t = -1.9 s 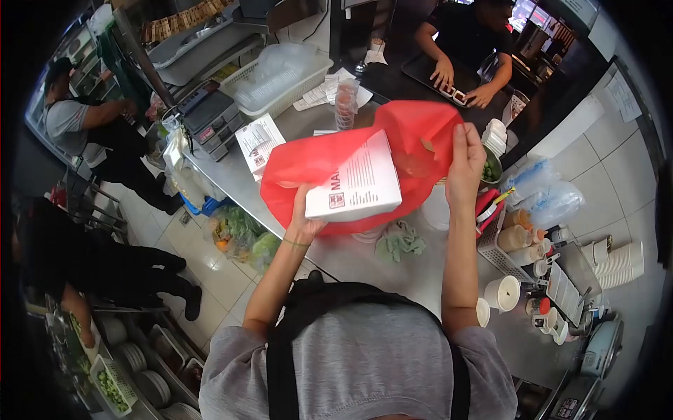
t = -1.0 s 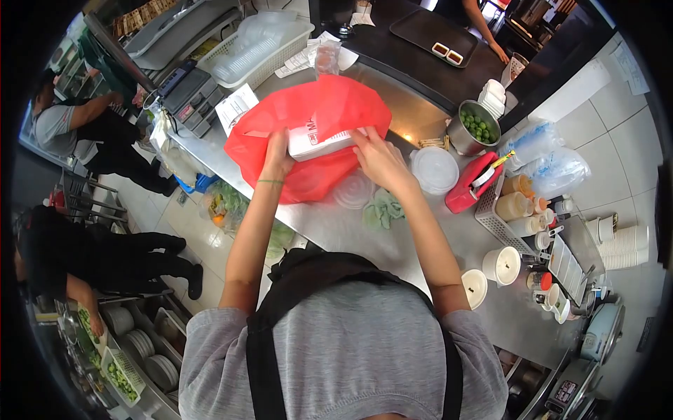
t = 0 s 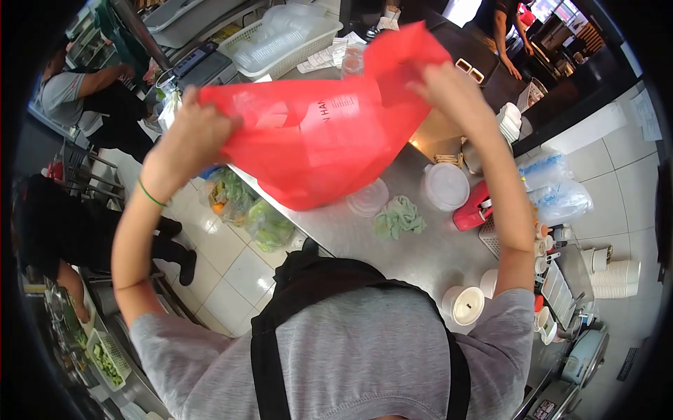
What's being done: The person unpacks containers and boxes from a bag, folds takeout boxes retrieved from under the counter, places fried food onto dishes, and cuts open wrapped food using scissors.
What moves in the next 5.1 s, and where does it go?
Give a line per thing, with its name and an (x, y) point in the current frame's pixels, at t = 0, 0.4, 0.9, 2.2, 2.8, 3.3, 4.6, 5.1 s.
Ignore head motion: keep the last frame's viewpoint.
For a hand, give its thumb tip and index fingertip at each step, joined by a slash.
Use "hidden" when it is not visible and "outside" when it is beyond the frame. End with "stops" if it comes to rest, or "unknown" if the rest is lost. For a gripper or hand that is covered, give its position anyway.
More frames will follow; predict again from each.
red carrier bag: (321, 131) (302, 122) (302, 97) hidden (262, 98) (283, 131) (297, 153) (297, 153)
white Mann Hann takeout box: (336, 121) (319, 114) (311, 86) hidden (286, 91) (320, 125) hidden hidden
stack of two white takeout boxes with receipt: (258, 99) (258, 99) (258, 99) (258, 99) (258, 99) (258, 99) (249, 108) (214, 145)
left hand: (224, 152)/(228, 127) (174, 47)/(172, 41) (157, 26)/outside unknown
right hand: (412, 85)/(427, 79) (414, 8)/outside outside unknown

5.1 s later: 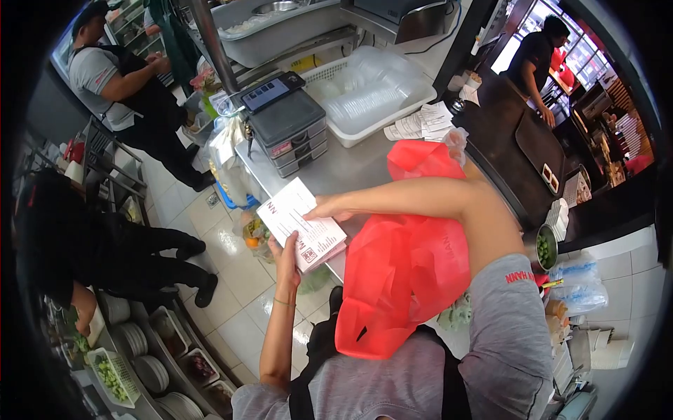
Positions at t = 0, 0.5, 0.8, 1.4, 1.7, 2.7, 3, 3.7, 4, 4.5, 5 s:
red carrier bag: (405, 262) (405, 262) (405, 262) (416, 259) (399, 296) (436, 261) (442, 256) (447, 258) (468, 262) (472, 253) (479, 285)
white Mann Hann takeout box: hidden hidden hidden hidden hidden (439, 246) (439, 246) (439, 246) (487, 279) hidden hidden
stack of two white takeout boxes with receipt: (301, 224) (257, 208) (501, 237) (544, 252) (524, 263) (476, 257) (477, 235) (464, 228) (524, 265) (508, 262) (446, 259)
left hand: (294, 230)/(278, 227) (178, 214)/(173, 166) (462, 144)/(459, 99) (402, 272)/(402, 252) (457, 281)/(464, 257) (375, 273)/(409, 263) (412, 307)/(415, 294) (405, 314)/(399, 281) (467, 320)/(465, 294) (552, 161)/(550, 128) (553, 351)/(560, 266)
right hand: (302, 218)/(297, 213) (326, 133)/(267, 116) (609, 309)/(579, 183) (586, 293)/(572, 262) (569, 299)/(551, 269) (504, 280)/(492, 262) (501, 255)/(490, 239) (495, 240)/(504, 226) (572, 189)/(572, 169) (594, 174)/(592, 171) (355, 242)/(344, 228)

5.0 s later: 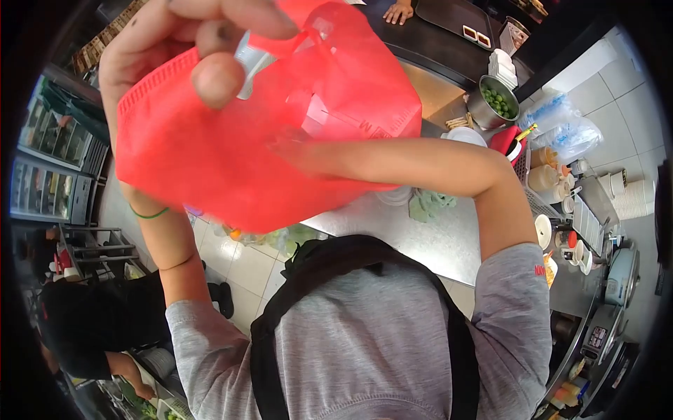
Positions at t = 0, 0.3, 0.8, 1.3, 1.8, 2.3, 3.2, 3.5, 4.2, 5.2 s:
red carrier bag: (284, 121) (262, 138) (339, 156) (320, 123) (302, 135) (253, 163) (289, 132) (302, 127) (331, 127) (334, 135)
stack of two white takeout boxes with receipt: (326, 113) (326, 113) (326, 113) (326, 113) (326, 113) (326, 113) (326, 113) (325, 116) (344, 81) (407, 153)
clear plastic pack of sauce cups: (330, 37) (330, 37) (330, 37) (330, 37) (338, 49) (300, 48) hidden hidden hidden hidden
left hand: (209, 87)/(238, 16) (201, 125)/(224, 44) (295, 208)/(292, 204) (250, 192)/(246, 189) (273, 245)/(302, 218) (192, 273)/(162, 142) (83, 174)/(138, 70) (104, 127)/(165, 52) (315, 71)/(327, 67) (281, 228)/(291, 194)
right hand: (264, 173)/(247, 166) (285, 179)/(262, 167) (317, 205)/(313, 194) (343, 113)/(344, 125) (331, 43)/(334, 30) (322, 1)/outside (335, 187)/(317, 182) (353, 109)/(362, 95) (351, 85)/(343, 56) (467, 192)/(469, 162)

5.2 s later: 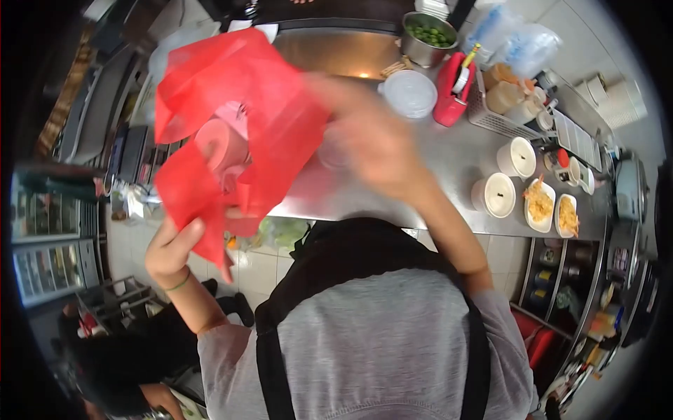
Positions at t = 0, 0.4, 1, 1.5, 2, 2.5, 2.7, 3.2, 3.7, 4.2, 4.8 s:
red carrier bag: (242, 126) (257, 122) (261, 118) (263, 108) stops
stack of two white takeout boxes with receipt: (233, 113) (233, 113) (233, 113) (259, 119) (245, 102) (236, 96) (235, 86) (243, 73) (250, 84) (249, 81) (245, 79)
left hand: (190, 223)/(196, 192) (285, 166)/(282, 154) (259, 139)/(263, 131) (233, 112)/(256, 101) (232, 113)/(251, 102) (240, 105)/(261, 94) (232, 95)/(256, 82) (222, 87)/(252, 71) (229, 97)/(250, 78) (222, 88)/(248, 70) (201, 87)/(234, 72)
right hand: (340, 129)/(327, 97) (307, 192)/(318, 181) (343, 151)/(346, 148) (290, 84)/(280, 71) (262, 55)/(261, 61) (243, 62)/(242, 55) (254, 50)/(251, 50) (259, 40)/(255, 47) unknown

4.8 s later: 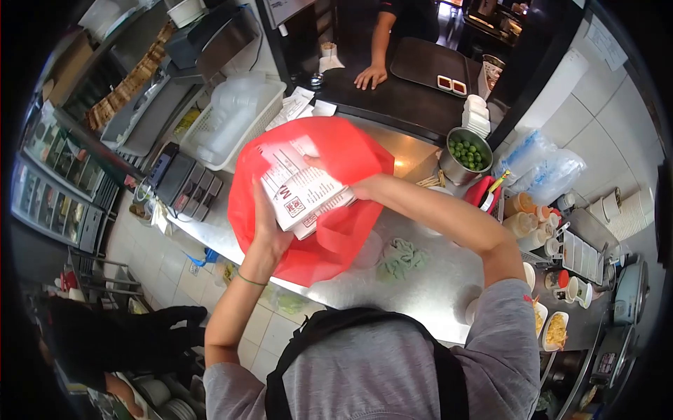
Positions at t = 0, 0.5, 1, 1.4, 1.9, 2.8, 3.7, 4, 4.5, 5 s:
red carrier bag: (310, 199) (310, 199) (294, 202) (314, 202) (317, 205) (315, 214) stops
white Mann Hann takeout box: hidden (284, 192) (284, 192) (311, 190) (326, 200) (328, 196) (331, 199) (332, 198) (302, 209) (575, 83)
stack of two white takeout boxes with receipt: (302, 187) (163, 260) (206, 228) (222, 224) stops
left hand: (262, 175)/(292, 168) (143, 288)/(155, 269) (203, 236)/(210, 232) (214, 198)/(207, 184) (295, 218)/(293, 216) unknown

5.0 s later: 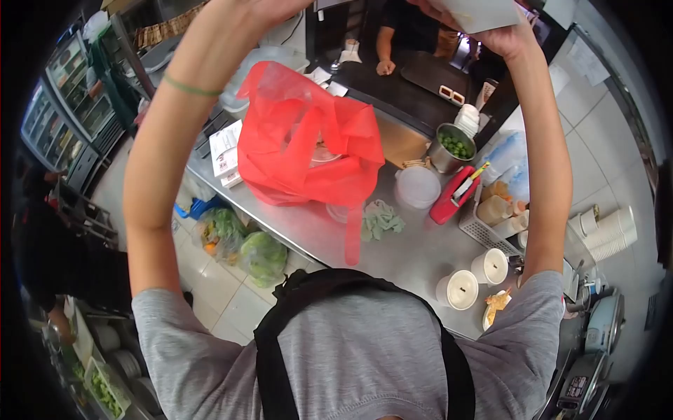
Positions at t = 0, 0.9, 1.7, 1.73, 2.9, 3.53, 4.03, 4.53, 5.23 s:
red carrier bag: (310, 142) (310, 142) (311, 140) (312, 139) (297, 118) stops
white Mann Hann takeout box: (478, 13) (409, 251) stops
left hand: outside (384, 222)/(408, 198) (251, 167)/(269, 173) (250, 164)/(268, 169) (368, 193)/(374, 190) (469, 398)/(481, 397) unknown
right hand: outside (425, 269)/(436, 261) (333, 149)/(334, 145) (330, 144)/(331, 141) (361, 201)/(363, 189) (395, 390)/(403, 380) (387, 371)/(395, 360) (353, 363)/(366, 359) (367, 354)/(372, 354)

